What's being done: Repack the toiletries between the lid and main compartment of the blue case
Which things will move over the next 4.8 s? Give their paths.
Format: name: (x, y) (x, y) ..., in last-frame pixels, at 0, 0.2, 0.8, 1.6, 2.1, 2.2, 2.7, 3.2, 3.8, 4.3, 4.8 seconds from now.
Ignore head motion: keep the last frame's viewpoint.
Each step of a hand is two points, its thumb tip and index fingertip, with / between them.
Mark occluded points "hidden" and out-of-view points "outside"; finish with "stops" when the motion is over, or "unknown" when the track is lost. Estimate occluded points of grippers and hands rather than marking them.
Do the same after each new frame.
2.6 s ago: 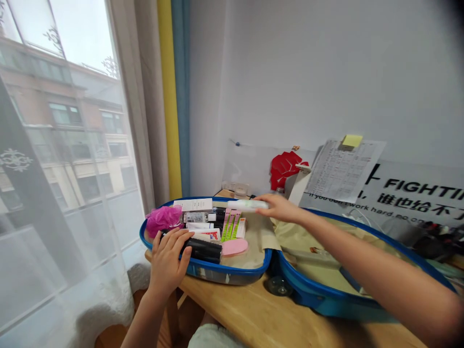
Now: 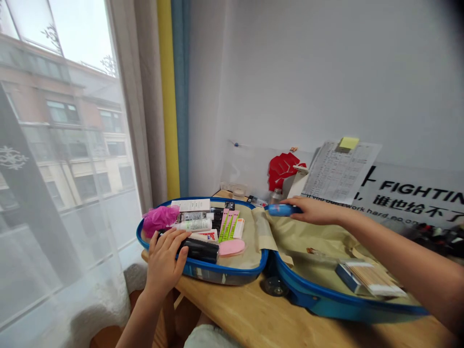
small blue bottle: (283, 210) (240, 222) (196, 232) (207, 239) stops
small amber vial: (313, 251) (313, 251) (313, 251) (313, 251) (313, 251) (313, 251) (311, 238) (255, 201) (244, 229) (248, 222) (249, 222)
right hand: (290, 216)/(279, 206) (249, 219)/(240, 215) (200, 231)/(184, 223) (263, 197)/(259, 199) (307, 246)/(312, 245) (304, 247)/(308, 244) (303, 240)/(303, 240) (254, 208)/(247, 208) (241, 233)/(237, 235) (247, 222)/(240, 222) (252, 220)/(243, 219)

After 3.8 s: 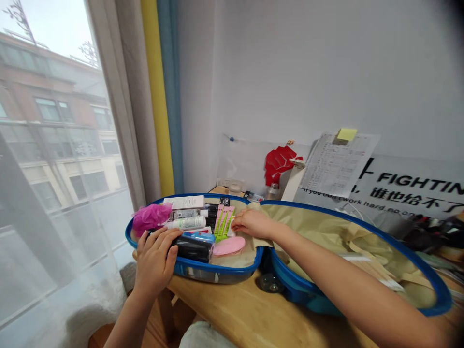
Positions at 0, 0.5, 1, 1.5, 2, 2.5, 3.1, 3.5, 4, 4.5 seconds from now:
small amber vial: (236, 226) (240, 218) (241, 218) (239, 228) (241, 225) (241, 227) stops
right hand: (236, 230)/(231, 231) (242, 218)/(235, 218) (246, 216)/(237, 215) (242, 225)/(236, 229) (242, 210)/(242, 216) (242, 215)/(242, 215) (241, 217)/(243, 222) (242, 219)/(240, 220) (311, 211)/(306, 212) (351, 261)/(350, 257)

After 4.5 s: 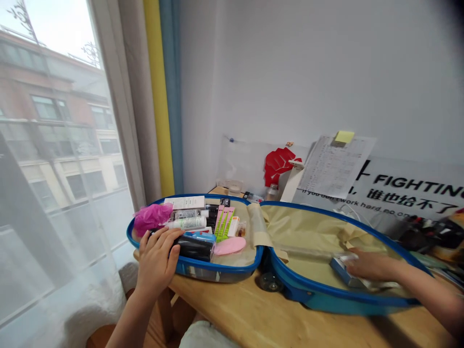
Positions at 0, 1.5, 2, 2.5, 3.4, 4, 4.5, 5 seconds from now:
pack of cotton swabs: (366, 270) (229, 224) stops
white and blue flat box: (346, 272) (346, 272) hidden hidden (217, 224) (222, 224) stops
left hand: (177, 245)/(184, 233) (178, 244)/(184, 232) (177, 244)/(184, 233) (178, 244)/(184, 233) (178, 244)/(184, 232) (177, 244)/(183, 226) (236, 273)/(234, 260) (220, 264)/(217, 258)
right hand: (348, 261)/(348, 257) (279, 211)/(278, 205) unknown

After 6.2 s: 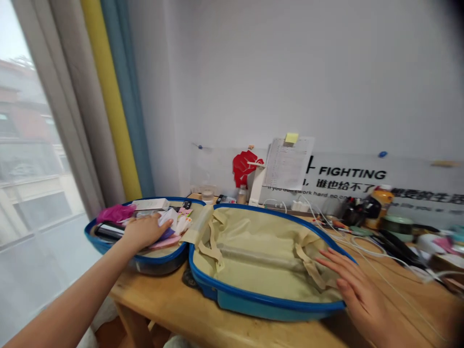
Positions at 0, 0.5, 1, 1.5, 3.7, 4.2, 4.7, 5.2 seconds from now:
white and blue flat box: (167, 222) (185, 215) (204, 208) (292, 271) (298, 278) stops
long white carton: (151, 205) (151, 205) (151, 205) (151, 205) (155, 202) (157, 203) (199, 178) (265, 252)
right hand: (334, 281)/(316, 262) (338, 284)/(319, 269) (343, 296)/(324, 274) (344, 296)/(326, 276) unknown

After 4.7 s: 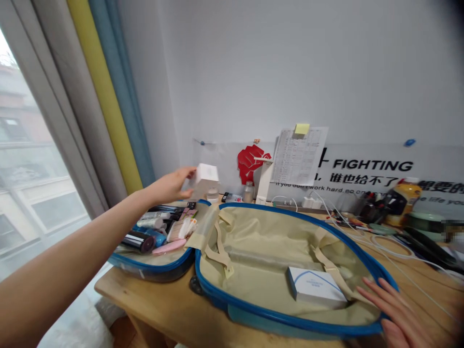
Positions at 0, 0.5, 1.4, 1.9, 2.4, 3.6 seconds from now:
long white carton: (202, 179) (284, 265) (272, 276) (270, 285) stops
black cylindrical bottle: (135, 241) (135, 241) (135, 241) (136, 241) (133, 237) (270, 293)
left hand: (192, 192)/(196, 172) (263, 270)/(280, 245) (264, 276)/(275, 254) (134, 237)/(155, 223) (121, 245)/(138, 230) (269, 311)/(271, 277)

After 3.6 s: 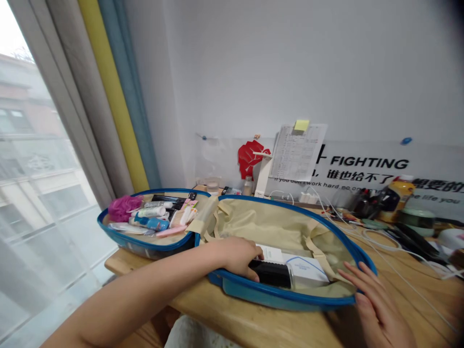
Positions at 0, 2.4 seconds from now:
white cylindrical bottle: (152, 212) (164, 189)
left hand: (259, 286)/(263, 259) (168, 194)/(169, 187)

